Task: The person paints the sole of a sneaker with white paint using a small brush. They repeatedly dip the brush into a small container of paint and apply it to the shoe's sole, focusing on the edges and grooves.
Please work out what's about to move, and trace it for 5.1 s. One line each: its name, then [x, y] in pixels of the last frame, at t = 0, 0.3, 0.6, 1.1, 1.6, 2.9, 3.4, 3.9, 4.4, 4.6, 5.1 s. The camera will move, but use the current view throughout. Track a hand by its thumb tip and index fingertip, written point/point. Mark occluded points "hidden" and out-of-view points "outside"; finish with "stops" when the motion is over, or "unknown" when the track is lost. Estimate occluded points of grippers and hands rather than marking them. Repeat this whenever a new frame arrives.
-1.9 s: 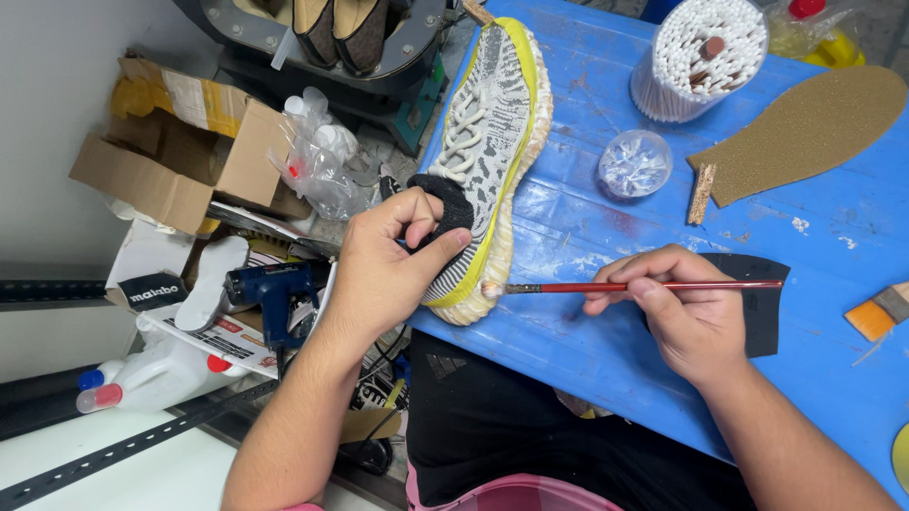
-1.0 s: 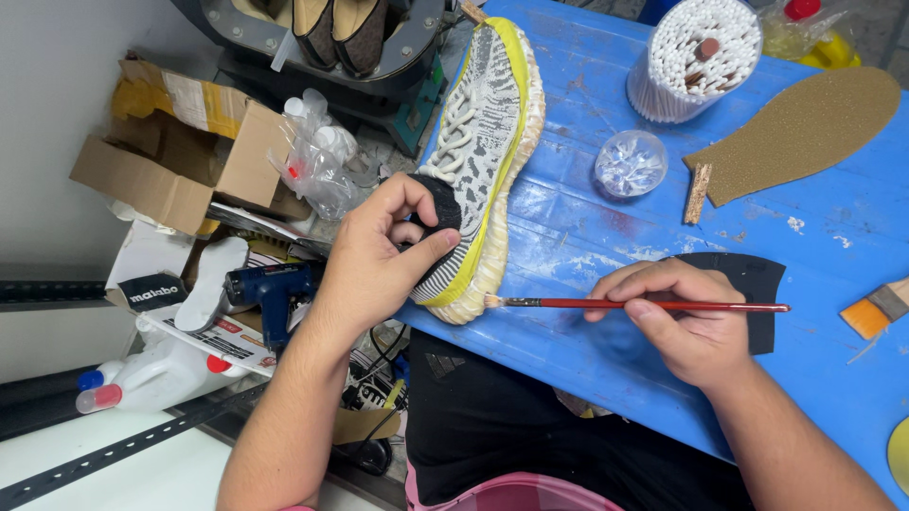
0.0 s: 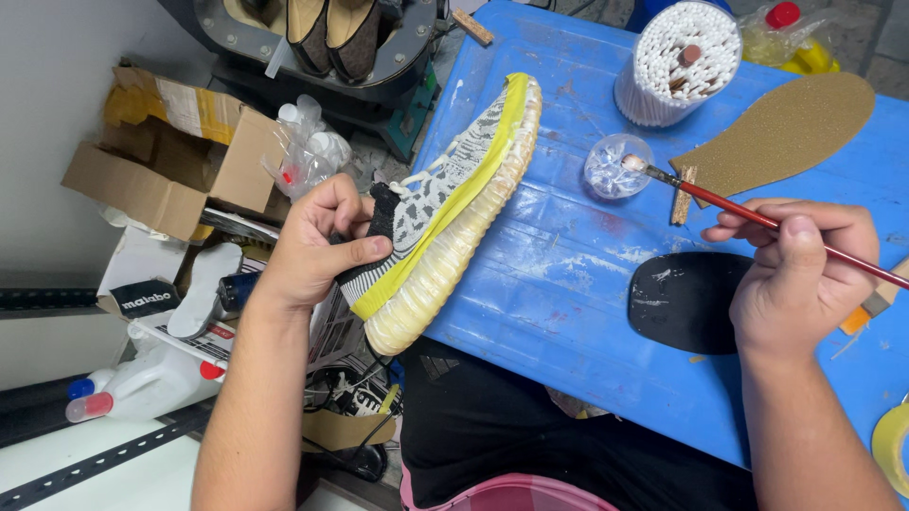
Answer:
patterned knit sneaker with yellow tape: [443, 210] [440, 221] [446, 234] [471, 228] [479, 226] [446, 245] [422, 223] [429, 186] [439, 228] [444, 239] [440, 261]
thin red-handled paintbrush: [767, 223] [768, 216] [766, 225] [761, 229] [759, 234] [810, 239] [799, 240] [798, 244] [793, 240] stops
left hand: [387, 251]/[340, 227] [376, 271]/[324, 258] [381, 281]/[358, 278] [403, 294]/[397, 289] [426, 308]/[410, 299] [324, 201]/[307, 211] [330, 68]/[323, 80] [351, 32]/[344, 44] [404, 79]/[407, 81] [427, 104]/[429, 103] [455, 143]/[457, 139]
right hand: [801, 222]/[783, 232] [807, 217]/[787, 229] [779, 214]/[761, 218] [755, 214]/[740, 219] [757, 221]/[742, 224] [852, 252]/[815, 252] [846, 252]/[814, 257] [826, 244]/[791, 247] [825, 241]/[790, 247] [830, 240]/[793, 246] [810, 238]/[778, 243]

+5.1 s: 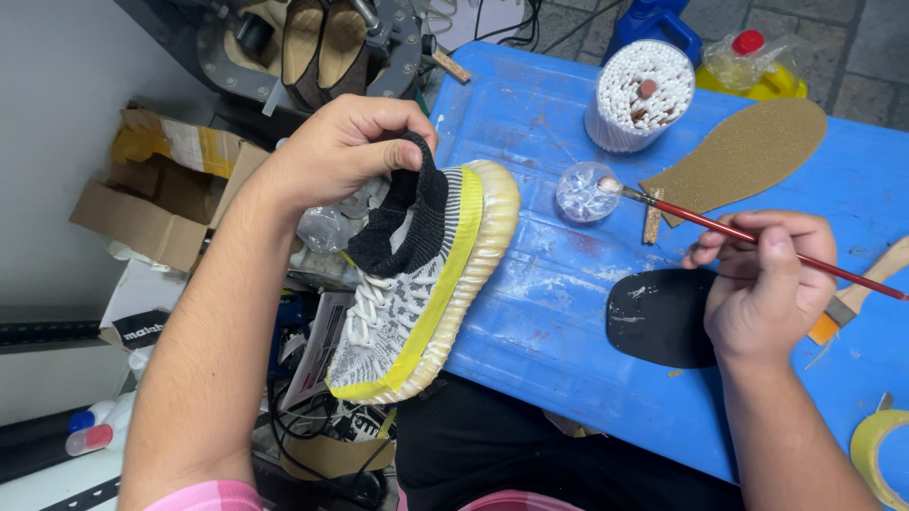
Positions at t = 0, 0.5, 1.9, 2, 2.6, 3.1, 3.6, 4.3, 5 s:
patterned knit sneaker with yellow tape: [419, 277] [426, 285] [430, 276] [431, 277] [431, 278] [429, 276] [443, 281] [463, 279] [463, 279]
thin red-handled paintbrush: [754, 240] [665, 241] [636, 217] [630, 221] [627, 218] [681, 217] [783, 285] [795, 293] [783, 256]
small clear plastic paint cup: [587, 193] [587, 193] [587, 193] [587, 193] [587, 193] [587, 193] [587, 193] [587, 193] [605, 284]
left hand: [427, 162]/[429, 158] [469, 175]/[460, 157] [436, 162]/[461, 152] [435, 163]/[462, 153] [435, 173]/[464, 158] [418, 164]/[447, 149] [437, 167]/[446, 143] [563, 367]/[505, 283] [622, 308]/[548, 215]
right hand: [773, 236]/[744, 241] [643, 231]/[650, 228] [676, 215]/[649, 212] [668, 216]/[641, 214] [665, 213]/[641, 215] [715, 212]/[690, 216] [774, 288]/[772, 281] [824, 339]/[854, 341] [844, 318]/[853, 324]

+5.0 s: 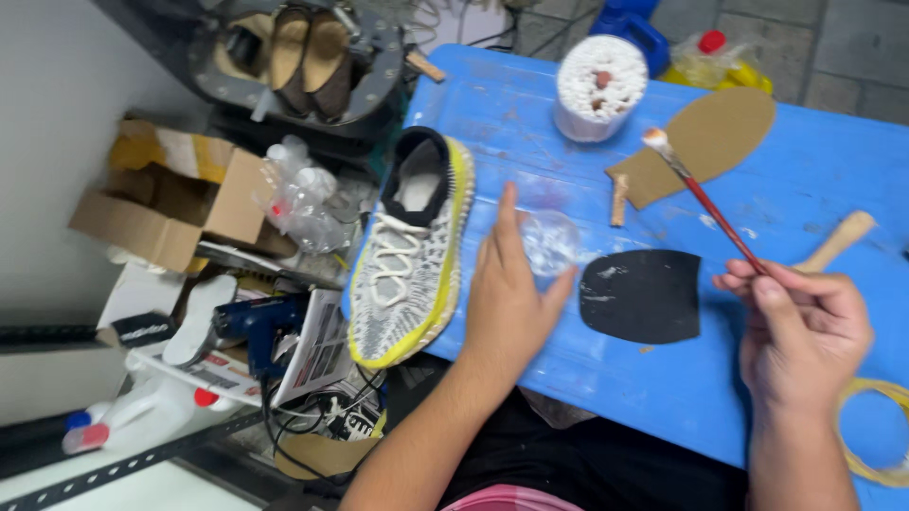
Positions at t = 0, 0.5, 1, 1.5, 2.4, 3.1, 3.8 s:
thin red-handled paintbrush: [720, 220] [689, 246] [659, 271] [781, 437] outside outside outside
small clear plastic paint cup: [547, 243] [294, 268] [324, 301] [564, 361] [777, 429] [776, 488] [734, 502]
left hand: [573, 271]/[501, 184] [322, 293]/[199, 235] [347, 316]/[253, 275] [568, 406]/[512, 275] [774, 476]/[806, 351] outside/[857, 440] outside/[806, 468]
right hand: [771, 275]/[778, 279] [755, 308]/[759, 308] [687, 328]/[692, 332] outside/[879, 498] outside outside outside

